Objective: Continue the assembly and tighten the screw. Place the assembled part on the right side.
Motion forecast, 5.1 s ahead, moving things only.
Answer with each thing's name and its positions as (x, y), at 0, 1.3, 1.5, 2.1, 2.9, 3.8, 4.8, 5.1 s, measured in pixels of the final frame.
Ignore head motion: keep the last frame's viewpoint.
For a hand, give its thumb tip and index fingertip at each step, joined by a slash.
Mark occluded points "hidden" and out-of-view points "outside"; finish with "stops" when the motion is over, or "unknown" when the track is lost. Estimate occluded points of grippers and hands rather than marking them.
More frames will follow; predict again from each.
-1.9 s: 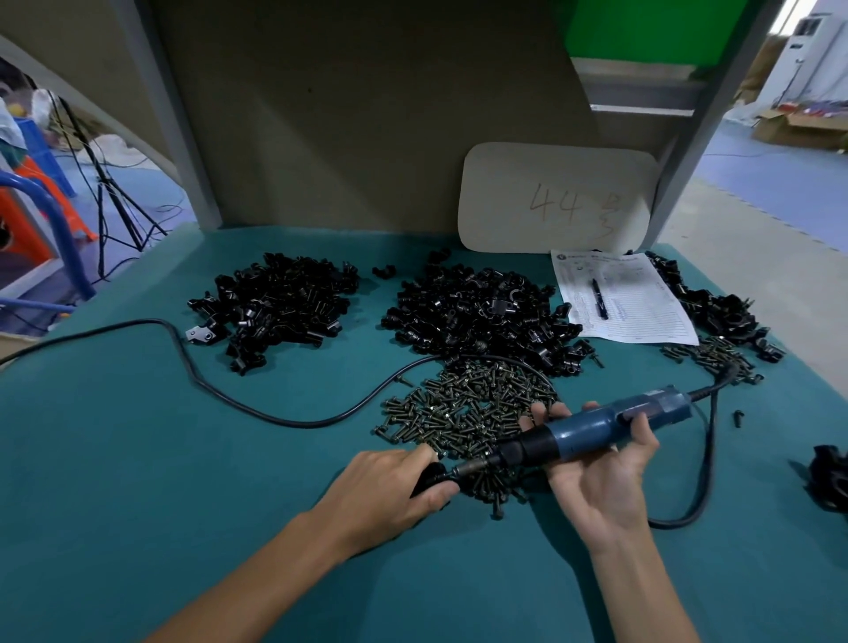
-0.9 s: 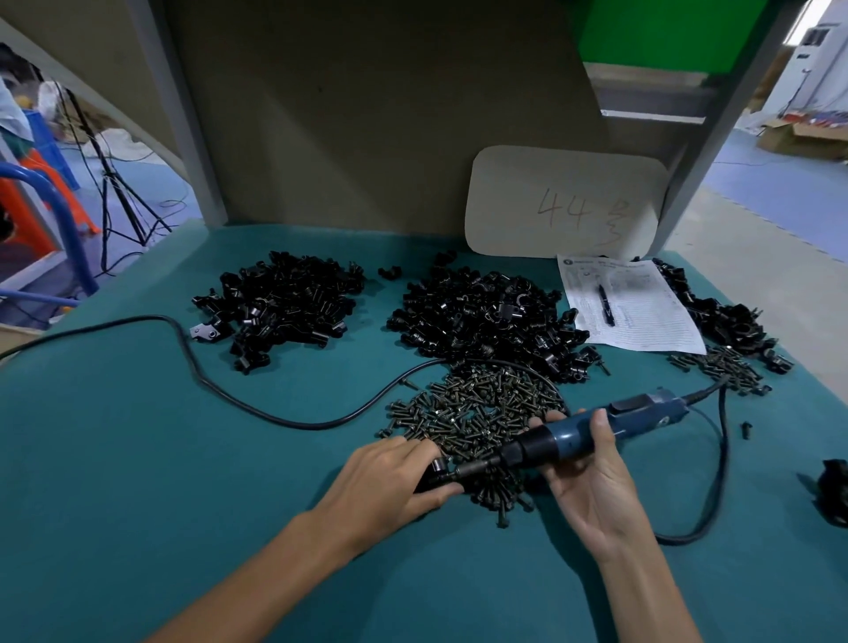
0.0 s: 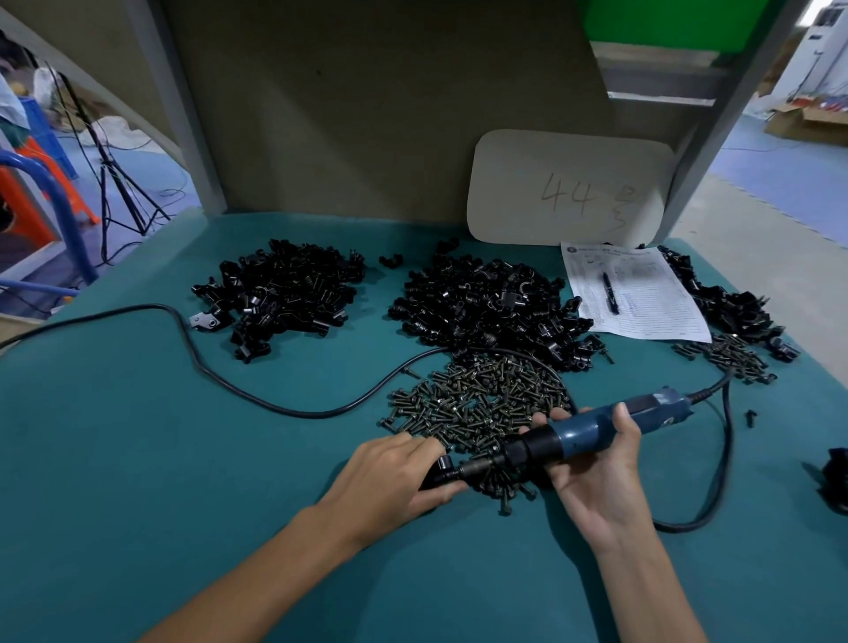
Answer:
blue electric screwdriver: (586, 432) (583, 432) (585, 433) (591, 434) (633, 451) stops
assembled black plastic clamp: (437, 472) (436, 472) (438, 473) (436, 473) (423, 479) outside (842, 470) (822, 439)
left hand: (464, 481)/(429, 470) (465, 481)/(432, 468) (465, 484)/(431, 469) (464, 479)/(429, 470) (460, 467)/(435, 454) (438, 438)/(434, 424) (422, 428)/(423, 429) (377, 395)/(378, 396)
right hand: (614, 398)/(574, 411) (612, 402)/(574, 412) (611, 402)/(578, 407) (635, 405)/(589, 409) (606, 453)/(658, 420) (779, 490)/(802, 482) (823, 487)/outside (777, 434)/(815, 401)

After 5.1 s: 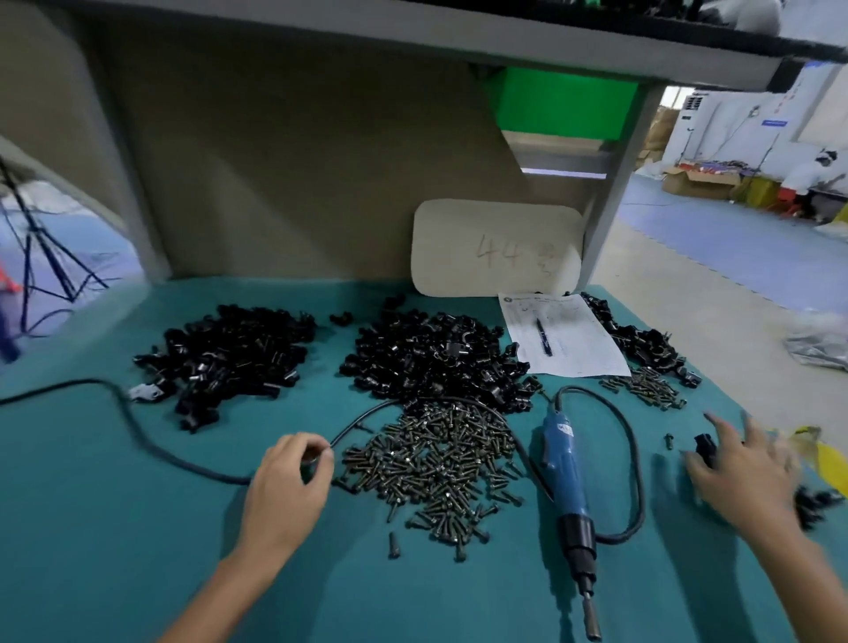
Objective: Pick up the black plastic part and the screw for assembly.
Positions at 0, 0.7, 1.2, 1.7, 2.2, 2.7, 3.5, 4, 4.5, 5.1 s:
black plastic clamp body: hidden (284, 373) (301, 373) (344, 433) (369, 434) (343, 421) (376, 448) (387, 446) (394, 446) (398, 448)
small black plastic clamp cap: hidden (443, 369) (460, 365) (426, 452) (414, 444) (411, 447) (405, 438) (409, 435) stops
left hand: (329, 453)/(331, 454) (292, 394)/(282, 367) (311, 375)/(294, 357) (362, 438)/(360, 416) (381, 443)/(365, 416) (375, 432)/(366, 428) (410, 452)/(412, 422) (414, 450)/(419, 397) (414, 449)/(422, 402) (422, 453)/(430, 419)
right hand: (687, 452)/(712, 420) (435, 386)/(433, 370) (471, 352)/(453, 355) (419, 454)/(419, 432) (411, 443)/(410, 419) (408, 444)/(406, 420) (415, 445)/(401, 428) (415, 444)/(406, 411) (415, 451)/(411, 432) (421, 449)/(417, 435)

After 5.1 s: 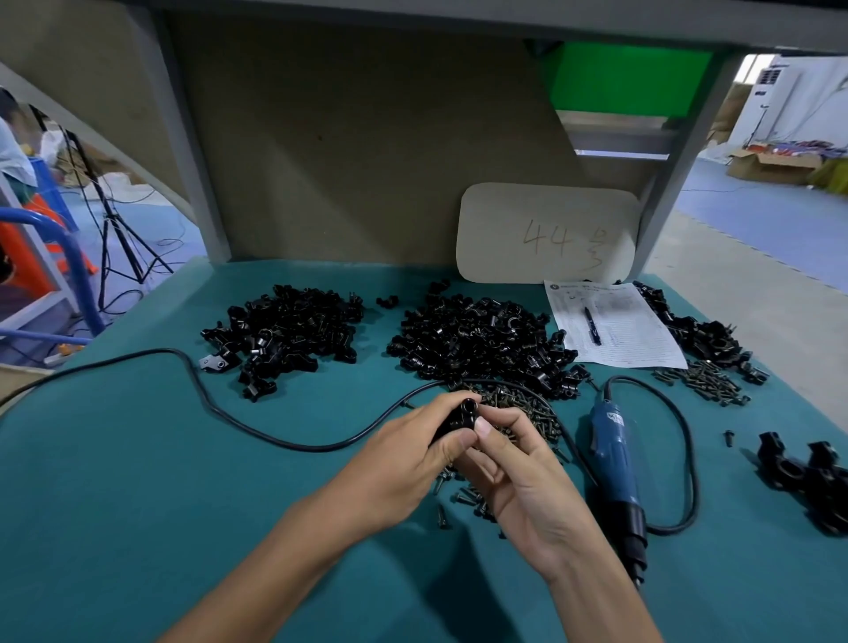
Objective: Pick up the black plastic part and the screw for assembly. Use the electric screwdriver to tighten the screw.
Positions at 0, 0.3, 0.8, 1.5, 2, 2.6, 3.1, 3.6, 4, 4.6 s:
blue electric screwdriver: (620, 485) (620, 485) (620, 485) (620, 485) (620, 485) (620, 485) (620, 485) (623, 488) (601, 445) (570, 439)
black plastic clamp body: (452, 422) (452, 424) (426, 433) (416, 451) (421, 451) (420, 454) (423, 457) (417, 456) (422, 459) (428, 463)
small black plastic clamp cap: (468, 412) (468, 415) (436, 426) (422, 445) (431, 444) (426, 446) (431, 447) (427, 448) (430, 453) (437, 458)
dark metal screw: hidden hidden hidden hidden (444, 437) (431, 443) (437, 441) (429, 444) (434, 451) (445, 459)
left hand: (476, 427)/(483, 396) (479, 430)/(488, 403) (439, 437)/(443, 415) (425, 455)/(427, 426) (427, 456)/(427, 426) (428, 458)/(428, 429) (431, 463)/(433, 432) (429, 461)/(430, 429) (434, 463)/(434, 432) (438, 469)/(440, 437)
right hand: (475, 423)/(470, 411) (476, 427)/(474, 414) (461, 433)/(469, 426) (506, 406)/(489, 408) (447, 441)/(447, 434) (434, 440)/(439, 457) (440, 437)/(455, 467) (596, 468)/(631, 471) (618, 425)/(590, 430) (601, 422)/(564, 423)

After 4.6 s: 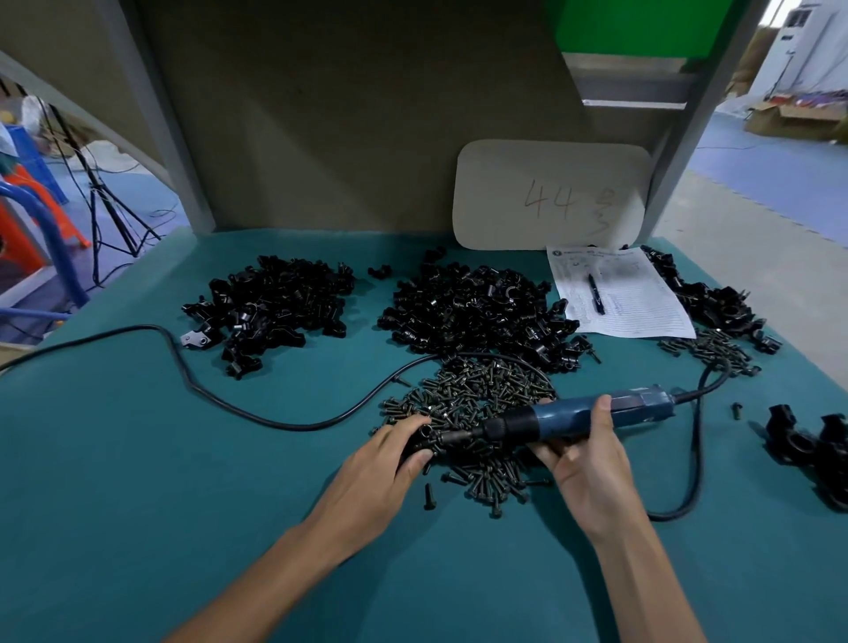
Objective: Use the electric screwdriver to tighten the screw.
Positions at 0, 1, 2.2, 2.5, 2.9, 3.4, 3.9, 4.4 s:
left hand: (427, 450)/(430, 416) (430, 459)/(434, 424) (431, 460)/(435, 423) (431, 459)/(435, 421) (431, 459)/(435, 423) (433, 462)/(437, 425) (434, 459)/(431, 427) (432, 458)/(424, 450)

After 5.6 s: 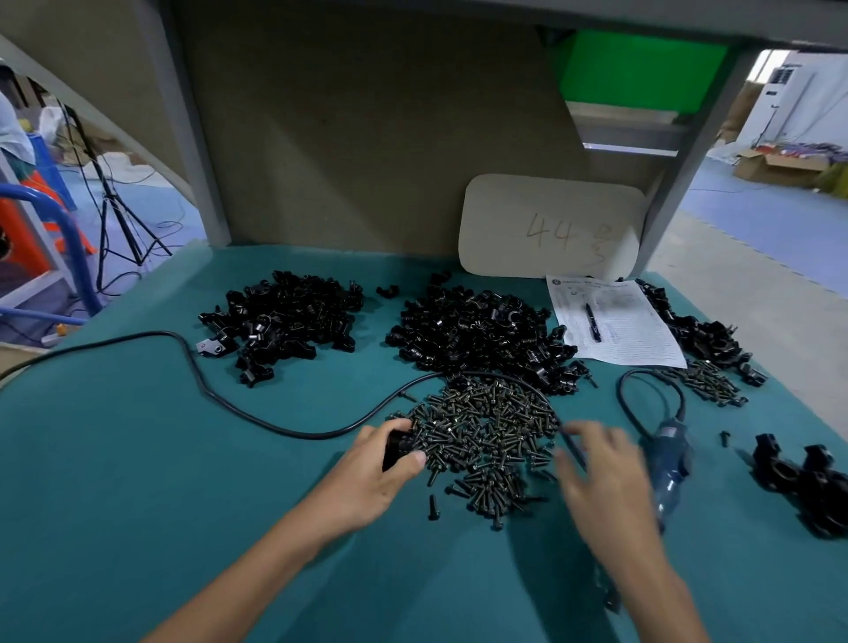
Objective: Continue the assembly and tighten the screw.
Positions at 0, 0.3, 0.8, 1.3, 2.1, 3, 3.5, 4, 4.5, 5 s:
blue electric screwdriver: (659, 488) (659, 488) (659, 488) (659, 488) (659, 488) (659, 488) (659, 488) (659, 498) (643, 443) (583, 430)
black plastic clamp body: (398, 447) (396, 450) (397, 458) (405, 466) (425, 446) (424, 444) (427, 443) (421, 449) stops
small black plastic clamp cap: (407, 441) (410, 442) (412, 450) (419, 458) (433, 437) (433, 437) (435, 435) (429, 442) stops
dark metal screw: hidden hidden hidden (438, 456) (434, 428) (439, 433) (435, 425) (432, 439) stops
left hand: (427, 452)/(418, 421) (424, 451)/(411, 447) (427, 460)/(410, 458) (430, 467)/(420, 459) (437, 449)/(429, 429) (436, 450)/(424, 432) (436, 450)/(421, 431) (437, 450)/(418, 442) stops
right hand: (552, 453)/(563, 429) (506, 452)/(496, 447) (504, 448)/(506, 455) (450, 456)/(437, 450) (438, 423)/(447, 444) (443, 432)/(446, 445) (444, 417)/(462, 454) (641, 485)/(686, 492) (674, 404)/(638, 413) (629, 412)/(589, 403)

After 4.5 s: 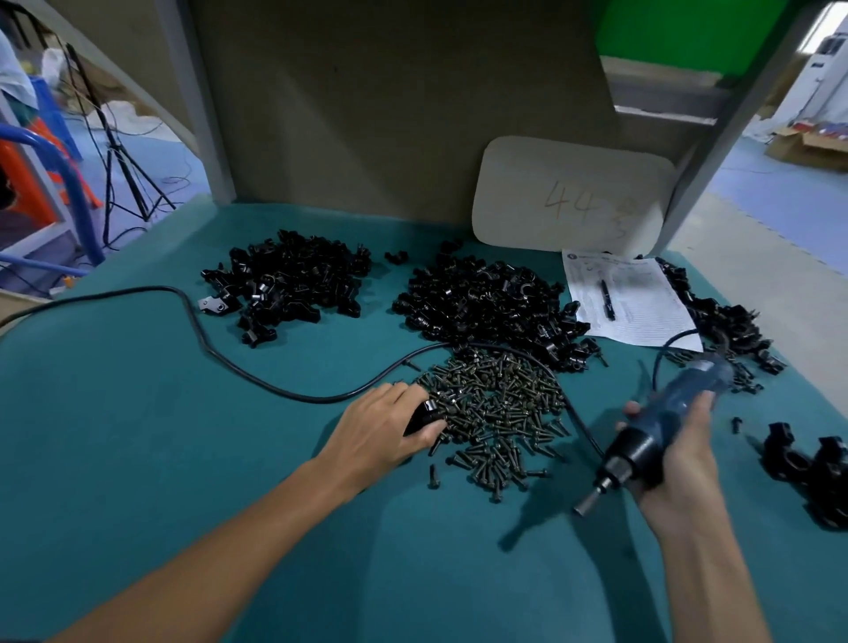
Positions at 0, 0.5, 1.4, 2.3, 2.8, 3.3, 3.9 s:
blue electric screwdriver: (656, 426) (593, 409) (572, 407) (571, 416) stops
small black plastic clamp cap: (432, 410) (432, 411) (439, 422) stops
dark metal screw: (436, 408) (438, 414) (446, 426) (445, 436) stops
left hand: (440, 419)/(419, 409) (436, 419)/(416, 411) (444, 434)/(422, 425) (452, 448)/(424, 422) stops
right hand: (692, 388)/(651, 395) (642, 394)/(600, 382) (622, 392)/(575, 381) (611, 395)/(574, 392) (613, 398)/(574, 393) (608, 399)/(573, 393) (604, 399)/(570, 396)

